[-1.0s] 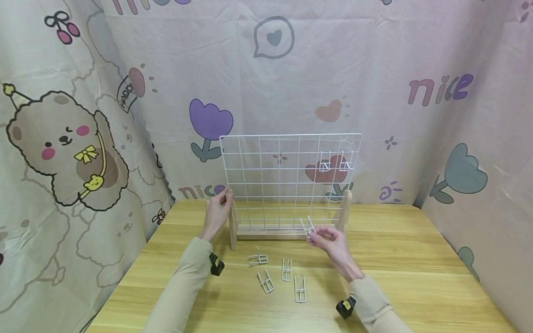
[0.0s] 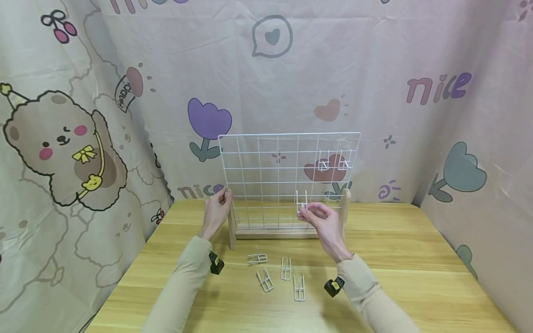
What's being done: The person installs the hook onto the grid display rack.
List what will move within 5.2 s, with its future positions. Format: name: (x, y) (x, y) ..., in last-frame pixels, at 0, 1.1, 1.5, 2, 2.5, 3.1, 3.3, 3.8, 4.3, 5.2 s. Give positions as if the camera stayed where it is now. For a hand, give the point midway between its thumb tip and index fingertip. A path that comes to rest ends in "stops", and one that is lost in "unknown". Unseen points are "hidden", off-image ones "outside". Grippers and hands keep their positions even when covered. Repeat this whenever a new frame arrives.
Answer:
white wire hook: (301, 203) (295, 170) (291, 160) stops
right hand: (299, 211) (291, 176) (288, 166) (285, 162) (285, 166) (285, 169) (285, 171) (286, 183) (291, 228) (296, 283)

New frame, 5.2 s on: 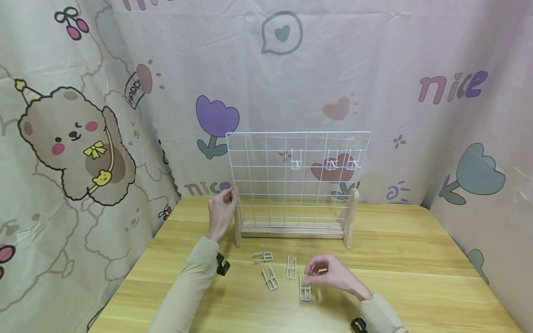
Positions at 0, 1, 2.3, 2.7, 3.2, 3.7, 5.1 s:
white wire hook: (305, 288) (309, 285) (320, 273) stops
right hand: (302, 283) (308, 279) (317, 273) (317, 275) (318, 277) stops

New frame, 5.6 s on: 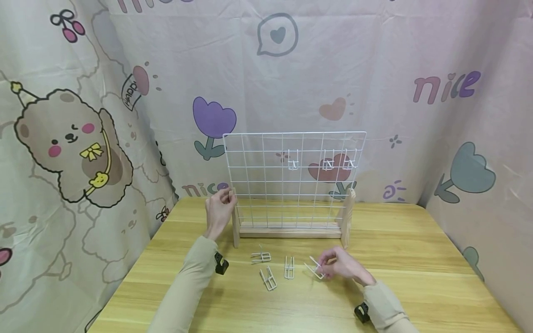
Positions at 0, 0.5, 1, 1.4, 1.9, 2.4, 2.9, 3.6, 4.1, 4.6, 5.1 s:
white wire hook: (316, 269) (311, 259) (306, 248) (300, 240) (289, 223) (279, 203) (271, 185) (260, 166) (255, 157) (256, 156) (255, 161)
right hand: (314, 275) (309, 265) (304, 254) (298, 244) (287, 226) (276, 208) (268, 190) (256, 171) (250, 162) (250, 160) (250, 164)

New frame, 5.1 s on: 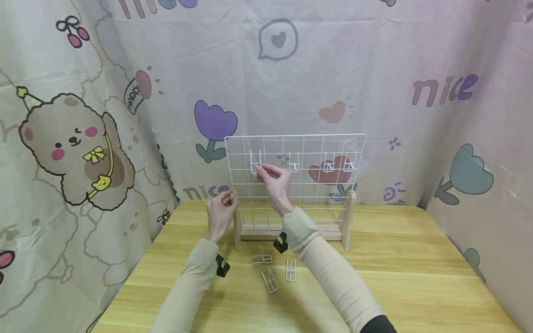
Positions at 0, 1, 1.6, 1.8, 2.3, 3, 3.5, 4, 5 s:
white wire hook: (291, 270) (291, 270) (291, 270) (291, 270) (291, 270) (291, 270) (291, 270) (300, 274) (320, 273)
right hand: (251, 166) (252, 171) (257, 178) (259, 184) (270, 215) (281, 258) (283, 263) (295, 264) (319, 274)

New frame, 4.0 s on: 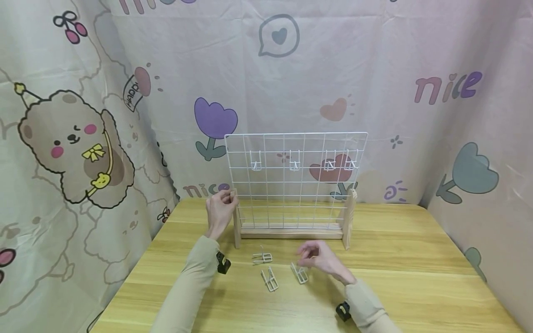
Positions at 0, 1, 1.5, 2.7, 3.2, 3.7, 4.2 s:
white wire hook: (300, 273) (320, 272) stops
right hand: (295, 262) (319, 273) (320, 274) (321, 277) stops

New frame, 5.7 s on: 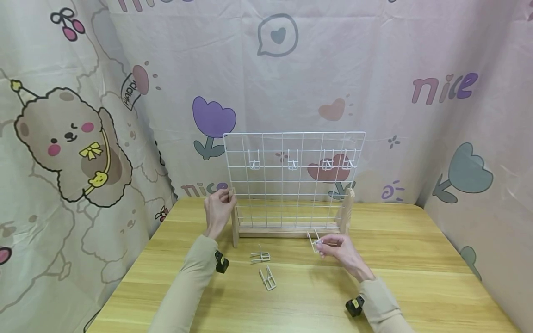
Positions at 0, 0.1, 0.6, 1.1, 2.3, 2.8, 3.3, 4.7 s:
white wire hook: (316, 242) (316, 240) (318, 226) (318, 211) (313, 188) (312, 186) (311, 187) (311, 191)
right hand: (313, 249) (313, 246) (315, 233) (315, 217) (310, 191) (308, 187) (308, 189) (307, 193)

